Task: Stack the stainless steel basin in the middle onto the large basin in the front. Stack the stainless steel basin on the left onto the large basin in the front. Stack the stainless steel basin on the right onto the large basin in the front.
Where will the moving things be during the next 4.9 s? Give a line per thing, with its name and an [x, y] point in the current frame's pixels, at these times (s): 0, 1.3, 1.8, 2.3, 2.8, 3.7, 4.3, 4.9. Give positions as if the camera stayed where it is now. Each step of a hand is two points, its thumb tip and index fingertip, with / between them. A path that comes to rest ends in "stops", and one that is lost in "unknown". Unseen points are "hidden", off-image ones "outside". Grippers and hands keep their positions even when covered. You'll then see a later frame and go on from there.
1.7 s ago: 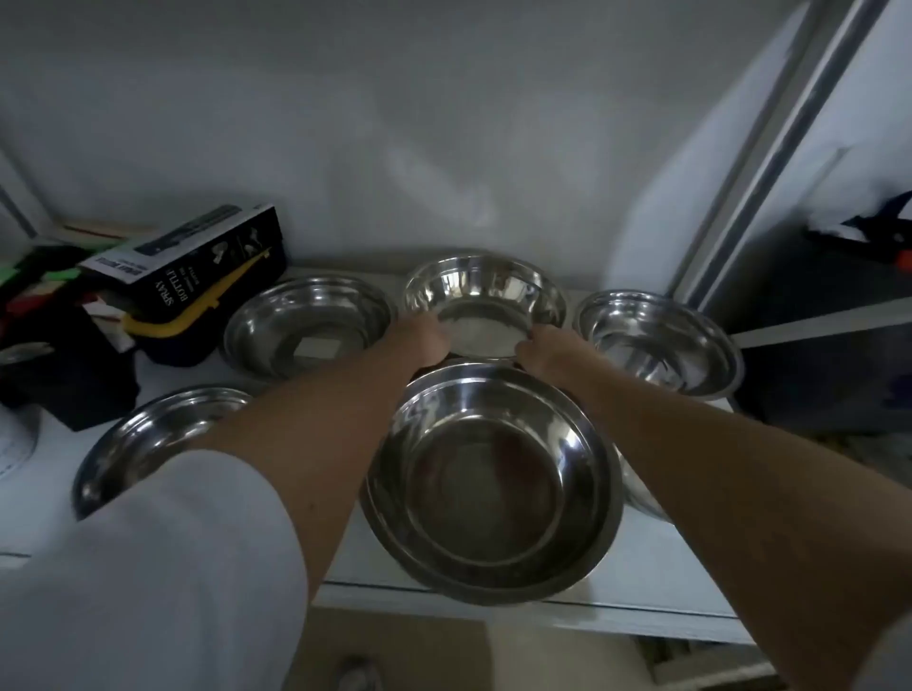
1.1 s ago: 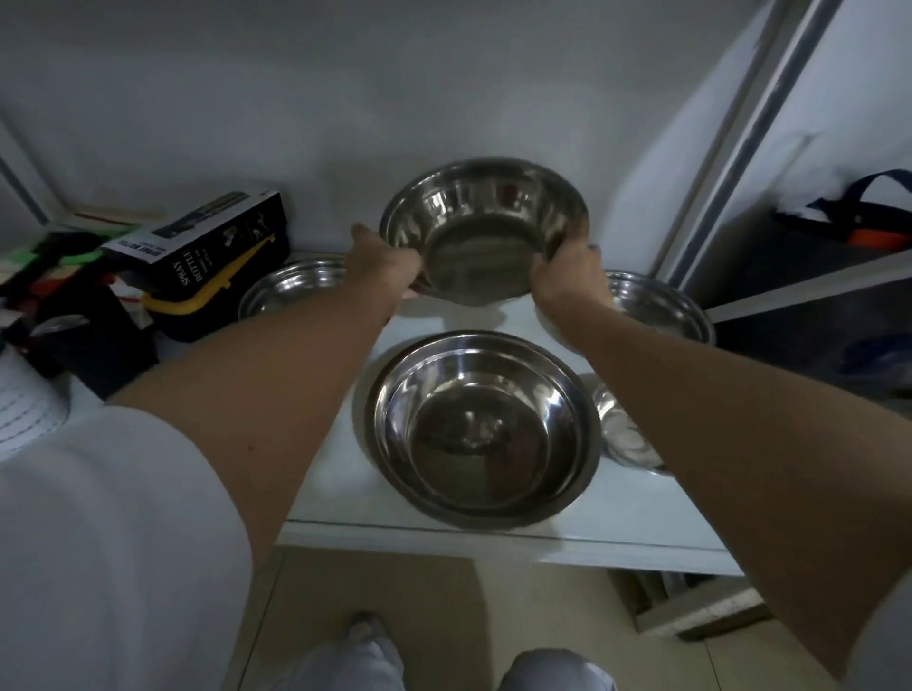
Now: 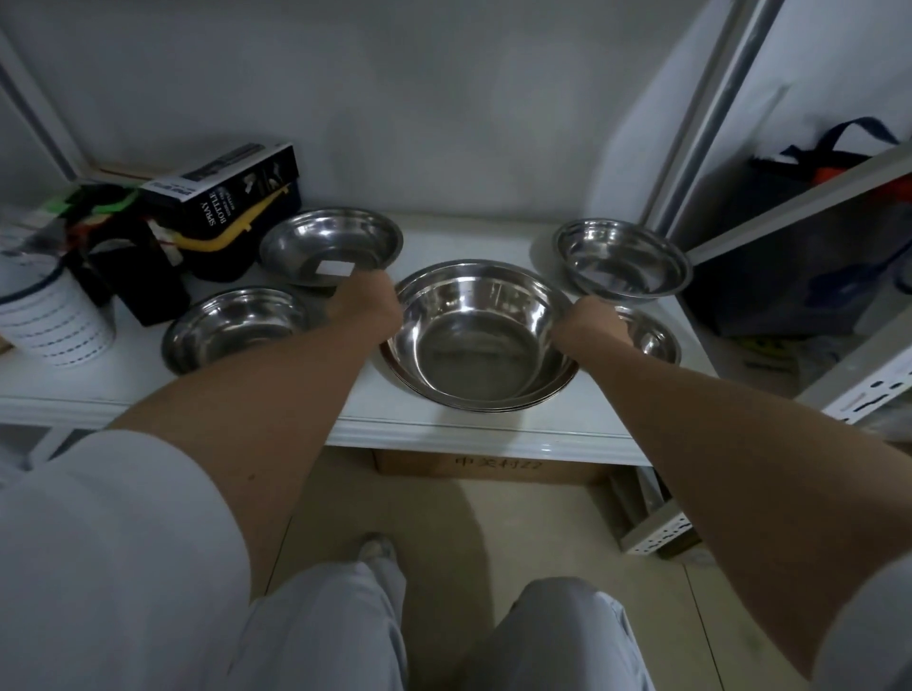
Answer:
wide deep steel basin: [479, 335] [482, 366] stops
steel basin with white label: [331, 246] [361, 219] [467, 229] [476, 232] [476, 232] [476, 232] hidden hidden
plain medium steel basin: [621, 259] [621, 259] [621, 259] [621, 259] [617, 256] [476, 203] [469, 226] [465, 235]
left hand: [381, 306]/[378, 305] [296, 229]/[295, 244] [410, 240]/[398, 239] [500, 211]/[492, 210] [575, 255]/[561, 254] [441, 205]/[422, 213] [425, 230]/[407, 234] [413, 227]/[401, 230]
right hand: [555, 328]/[568, 333] [415, 226]/[419, 225] [521, 238]/[522, 240] [597, 232]/[602, 235] [659, 267]/[672, 266] [525, 208]/[536, 205] [511, 237]/[526, 228] [518, 237]/[525, 234]

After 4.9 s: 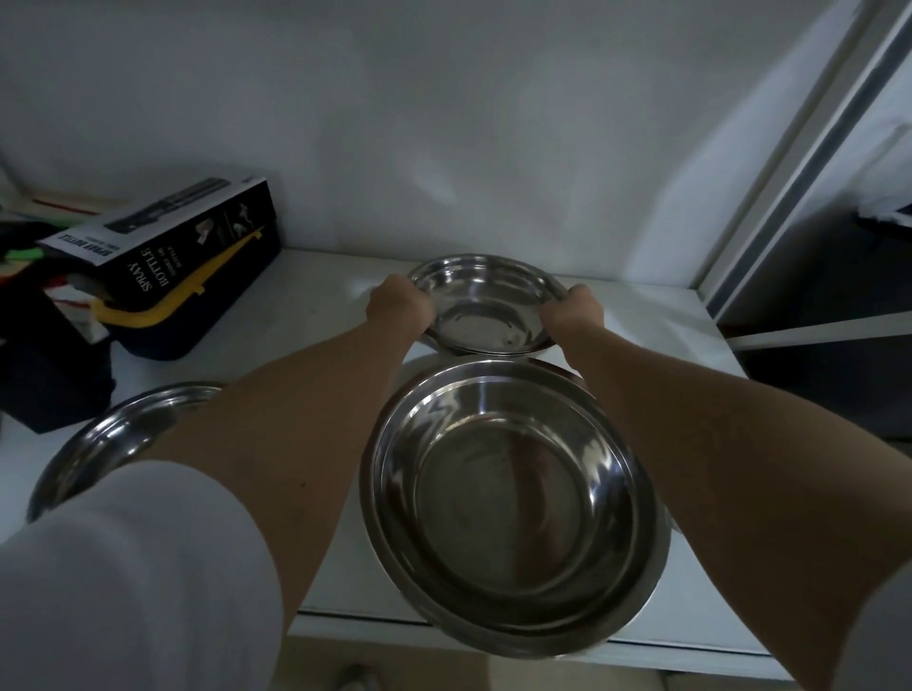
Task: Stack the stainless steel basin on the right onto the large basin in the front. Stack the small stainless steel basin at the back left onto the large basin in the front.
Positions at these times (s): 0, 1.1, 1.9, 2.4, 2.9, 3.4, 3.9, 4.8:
plain medium steel basin: [484, 303] [523, 399] [500, 469] [499, 483] [492, 483] [513, 454] stops
small steel basin with red sticker: [117, 439] [117, 439] [117, 439] [117, 439] [117, 439] [152, 479] [169, 461] [516, 498]
left hand: [417, 295]/[401, 295] [409, 414]/[398, 412] [393, 474]/[373, 453] [387, 477]/[383, 464] [395, 446]/[399, 456] [57, 475]/[62, 491] [52, 478]/[59, 464] [431, 464]/[415, 444]
right hand: [555, 311]/[562, 305] [646, 395]/[663, 370] [596, 510]/[621, 463] [595, 508]/[622, 463] [574, 497]/[588, 449] [241, 455]/[258, 415] [236, 429]/[252, 409] [574, 481]/[567, 472]

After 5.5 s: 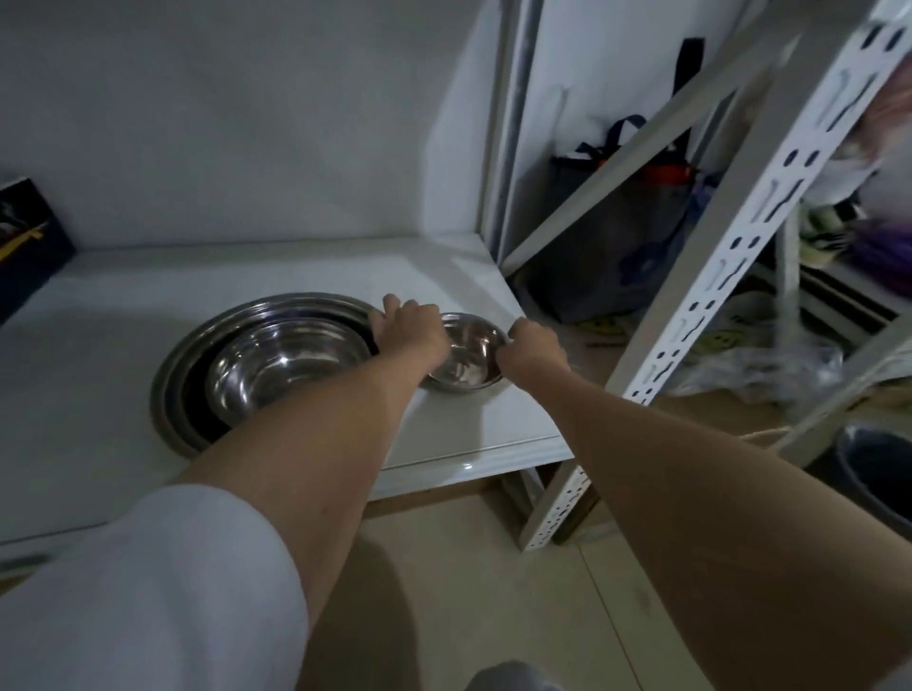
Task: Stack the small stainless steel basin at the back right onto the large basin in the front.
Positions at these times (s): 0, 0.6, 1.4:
smallest steel bowl: [465, 352] [442, 305] [293, 352]
left hand: [431, 332]/[432, 323] [394, 285]/[404, 289] [197, 357]/[214, 351]
right hand: [504, 350]/[511, 338] [483, 300]/[481, 296] [326, 346]/[319, 352]

